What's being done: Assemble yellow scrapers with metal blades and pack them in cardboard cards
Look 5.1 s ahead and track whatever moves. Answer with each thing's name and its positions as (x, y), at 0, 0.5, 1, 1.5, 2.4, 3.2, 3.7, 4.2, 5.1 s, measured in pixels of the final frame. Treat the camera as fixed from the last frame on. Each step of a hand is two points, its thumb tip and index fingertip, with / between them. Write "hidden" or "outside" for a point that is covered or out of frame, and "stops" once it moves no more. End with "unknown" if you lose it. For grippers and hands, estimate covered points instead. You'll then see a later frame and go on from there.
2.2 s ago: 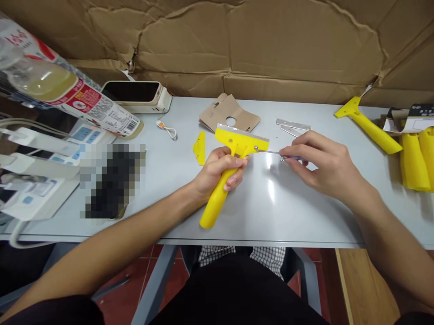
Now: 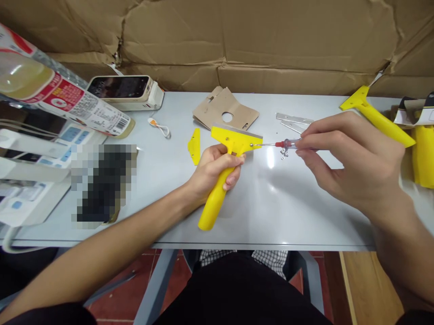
clear purple and red screwdriver: (290, 144) (294, 151) (295, 154) (295, 152) (296, 152) (296, 152) (295, 154) (295, 155) (296, 146)
right hand: (305, 151)/(292, 154) (299, 157)/(294, 150) (299, 164)/(301, 149) (301, 154)/(307, 154) (305, 161)/(303, 149) (299, 155)/(306, 156) (300, 160)/(300, 156) (305, 165)/(301, 154) (301, 154)/(308, 148)

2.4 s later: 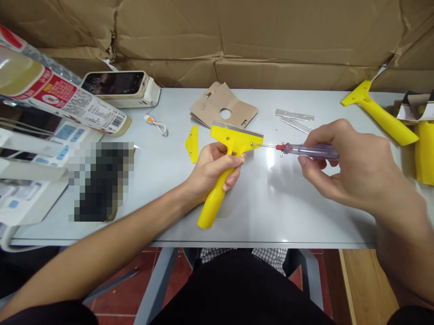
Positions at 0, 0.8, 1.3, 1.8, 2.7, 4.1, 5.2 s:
left hand: (246, 161)/(241, 162) (246, 161)/(241, 162) (246, 160)/(240, 162) (246, 161)/(240, 162) (245, 159)/(240, 161) (246, 160)/(240, 161) (240, 147)/(244, 159)
right hand: (305, 158)/(303, 146) (299, 152)/(306, 153) (300, 157)/(299, 153) (305, 163)/(301, 151) (301, 151)/(308, 144) (301, 153)/(305, 148) (298, 162)/(284, 155)

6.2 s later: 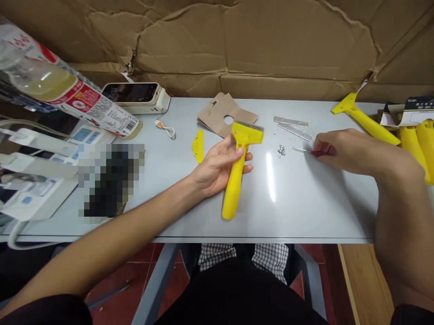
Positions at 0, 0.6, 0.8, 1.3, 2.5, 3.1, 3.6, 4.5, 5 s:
yellow scraper with metal blade: (239, 163) (239, 165) (250, 168) (252, 171) (256, 183) (255, 183) (253, 182) (242, 180) (244, 176)
clear purple and red screwdriver: (315, 153) (315, 153) hidden hidden hidden hidden hidden (343, 175) (343, 175)
left hand: (249, 150)/(245, 140) (243, 142)/(247, 140) (248, 147)/(251, 142) (255, 153)/(255, 147) (266, 165)/(269, 160) (265, 165)/(267, 159) (263, 164)/(266, 157) (256, 174)/(263, 158) (257, 159)/(255, 143)

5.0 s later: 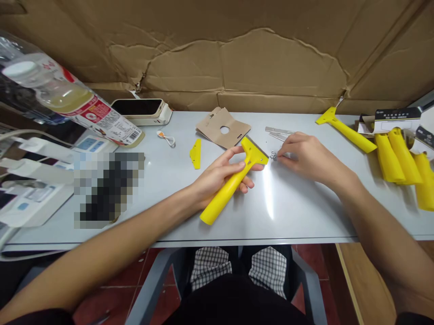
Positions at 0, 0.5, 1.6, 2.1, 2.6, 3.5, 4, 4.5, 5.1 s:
yellow scraper with metal blade: (237, 179) (241, 182) (241, 191) (239, 179) (235, 178) (240, 182) stops
clear purple and red screwdriver: (320, 170) (320, 170) (320, 170) (320, 170) (306, 167) (278, 160) (277, 154) (281, 150) (281, 151)
small silver screw: hidden hidden (261, 166) (250, 152) (245, 150) (252, 155) stops
left hand: (249, 162)/(248, 149) (251, 167)/(249, 159) (258, 176)/(254, 170) (249, 164)/(247, 156) (245, 161)/(243, 154) (250, 167)/(249, 159) stops
right hand: (281, 156)/(277, 159) (283, 157)/(279, 163) (266, 164)/(267, 169) (290, 165)/(290, 157) unknown

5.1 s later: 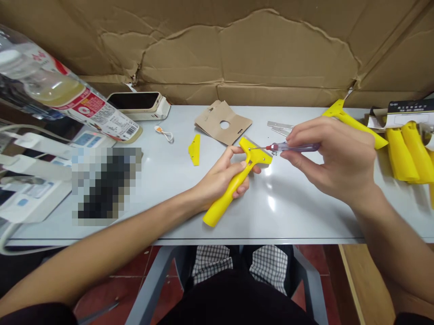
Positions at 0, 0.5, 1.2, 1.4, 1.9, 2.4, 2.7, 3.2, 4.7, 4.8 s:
right hand: (287, 150)/(282, 153) (289, 148)/(292, 153) (292, 148)/(286, 144) (296, 144)/(293, 145) (295, 155)/(288, 145) (296, 145)/(296, 150) (295, 141)/(312, 162) (291, 153)/(285, 144) (289, 150)/(290, 147) (290, 151)/(288, 146)

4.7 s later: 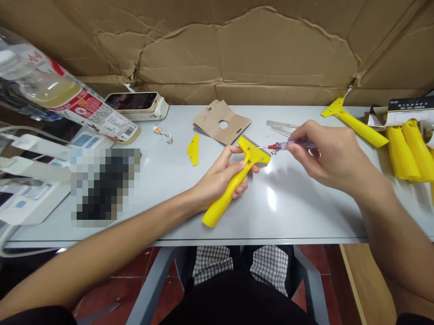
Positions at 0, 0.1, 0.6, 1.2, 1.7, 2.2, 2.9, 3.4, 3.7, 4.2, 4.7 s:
yellow scraper with metal blade: (239, 179) (239, 179) (239, 179) (238, 179) (238, 178) (238, 179) (239, 180) (239, 180) (239, 181) (237, 180) (238, 165)
clear purple and red screwdriver: (285, 145) (285, 146) (285, 144) (285, 146) (284, 144) (285, 149) (286, 146) (288, 154) (283, 159) (304, 148) hidden
small silver screw: (262, 158) (262, 158) (263, 158) (262, 159) (262, 158) (262, 158) (262, 159) (263, 159) (264, 160) (262, 157) (250, 133)
small silver screw: (248, 149) (248, 149) (248, 149) (248, 149) (248, 149) (249, 150) (249, 151) (250, 151) (248, 151) (240, 150) (227, 137)
left hand: (250, 162)/(245, 154) (250, 162)/(244, 154) (250, 162)/(244, 153) (250, 162)/(244, 154) (249, 161)/(244, 154) (250, 161)/(245, 155) (251, 162)/(245, 156) (252, 163)/(246, 157) (253, 164)/(247, 156) (249, 166)/(249, 165) (243, 148)/(240, 145)
right hand: (288, 149)/(289, 146) (289, 150)/(287, 145) (288, 150)/(291, 147) (285, 153)/(291, 147) (292, 151)/(287, 141) (286, 148)/(298, 159) (291, 152)/(288, 147) (290, 160)/(279, 155) (287, 165)/(273, 160) (310, 154)/(304, 152) unknown

